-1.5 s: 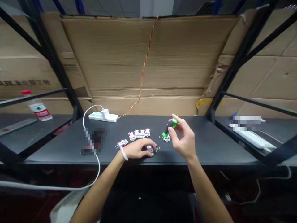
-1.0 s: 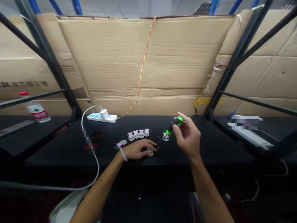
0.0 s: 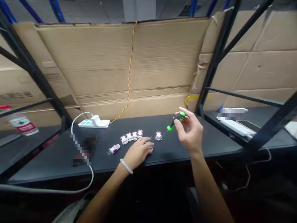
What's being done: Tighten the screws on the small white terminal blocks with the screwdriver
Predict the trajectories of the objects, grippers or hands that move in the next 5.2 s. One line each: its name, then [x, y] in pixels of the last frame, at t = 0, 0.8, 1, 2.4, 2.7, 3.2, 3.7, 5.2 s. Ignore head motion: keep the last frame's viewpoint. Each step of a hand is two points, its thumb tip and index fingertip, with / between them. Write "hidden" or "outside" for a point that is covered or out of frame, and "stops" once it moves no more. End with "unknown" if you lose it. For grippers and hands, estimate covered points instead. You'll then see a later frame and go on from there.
green and black screwdriver: [174, 124] [175, 124] [176, 123] [177, 124] [177, 124] [177, 124] [177, 123] [155, 134]
white and purple terminal block: [150, 148] hidden hidden hidden hidden hidden hidden [145, 137]
white and purple terminal block: [140, 133] [140, 133] [140, 133] [140, 133] [140, 133] [140, 133] [140, 133] [145, 152]
left hand: [151, 150]/[155, 146] [155, 147]/[158, 148] [154, 145]/[157, 147] [152, 142]/[156, 142] [152, 144]/[160, 145] [151, 142]/[156, 142] [156, 142]/[155, 143] [148, 160]/[149, 150]
right hand: [175, 120]/[178, 109] [176, 120]/[179, 109] [177, 120]/[179, 108] [178, 120]/[180, 109] [178, 120]/[180, 108] [177, 120]/[180, 108] [177, 120]/[179, 109] [154, 131]/[155, 121]

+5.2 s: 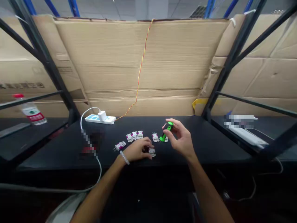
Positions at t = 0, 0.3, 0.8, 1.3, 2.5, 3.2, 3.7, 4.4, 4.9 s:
right hand: [163, 131]/[165, 121] [162, 131]/[163, 121] [161, 134]/[161, 118] [164, 133]/[159, 123] [161, 132]/[162, 122] [160, 132]/[162, 122] [165, 131]/[160, 119] stops

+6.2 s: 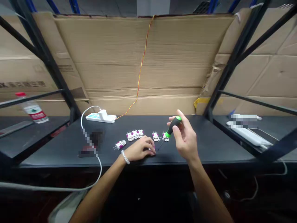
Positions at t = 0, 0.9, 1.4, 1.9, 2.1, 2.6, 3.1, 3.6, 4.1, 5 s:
green and black screwdriver: [170, 130] [174, 130] [176, 129] [177, 128] [177, 129] [178, 128] [178, 129] [178, 129] [167, 131] [156, 136]
left hand: [155, 154]/[155, 155] [154, 150]/[154, 155] [153, 150]/[152, 153] [152, 150]/[151, 153] [151, 150]/[150, 153] [151, 147]/[148, 151] [150, 146]/[145, 151] [156, 146]/[153, 149] [144, 151]/[149, 148] [149, 155]/[149, 151]
right hand: [174, 126]/[176, 111] [177, 126]/[180, 110] [179, 125]/[181, 110] [179, 126]/[183, 109] [180, 126]/[183, 110] [180, 126]/[183, 110] [180, 126]/[182, 109] [180, 125]/[183, 110] [165, 129]/[170, 115] [157, 136]/[157, 119]

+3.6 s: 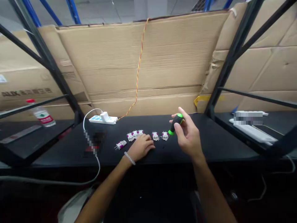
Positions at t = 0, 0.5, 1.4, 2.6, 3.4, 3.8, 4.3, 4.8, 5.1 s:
green and black screwdriver: [174, 127] [163, 130] [152, 135] [154, 136] [154, 136] stops
left hand: [155, 145]/[153, 148] [144, 150]/[148, 147] [149, 154]/[149, 150] stops
right hand: [175, 124]/[177, 108] [161, 128]/[165, 114] [153, 135]/[153, 118] [152, 133]/[153, 122] [158, 131]/[154, 120] [155, 133]/[153, 120] [156, 132]/[153, 118] [151, 135]/[152, 121] [153, 134]/[153, 120]

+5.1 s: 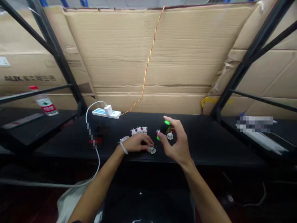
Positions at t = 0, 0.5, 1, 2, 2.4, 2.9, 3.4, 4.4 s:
right hand: [161, 132]/[163, 117] [163, 130]/[165, 117] [166, 132]/[166, 113] [163, 132]/[164, 117] [166, 131]/[167, 115] [166, 130]/[168, 114] [166, 130]/[168, 114] [164, 132]/[166, 116]

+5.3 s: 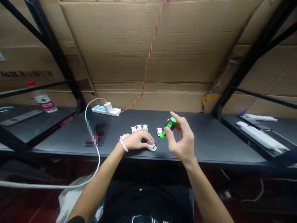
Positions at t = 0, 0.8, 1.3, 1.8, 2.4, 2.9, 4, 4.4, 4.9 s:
green and black screwdriver: [166, 130] [165, 131] [165, 129] [163, 132] [164, 129] [165, 129] [168, 124] [178, 121] [182, 121]
right hand: [166, 129]/[169, 113] [164, 128]/[168, 114] [167, 129]/[171, 110] [160, 132]/[166, 120] [165, 130]/[168, 112] [166, 129]/[171, 110] [167, 124]/[172, 110] [176, 121]/[184, 107] [179, 120]/[189, 107]

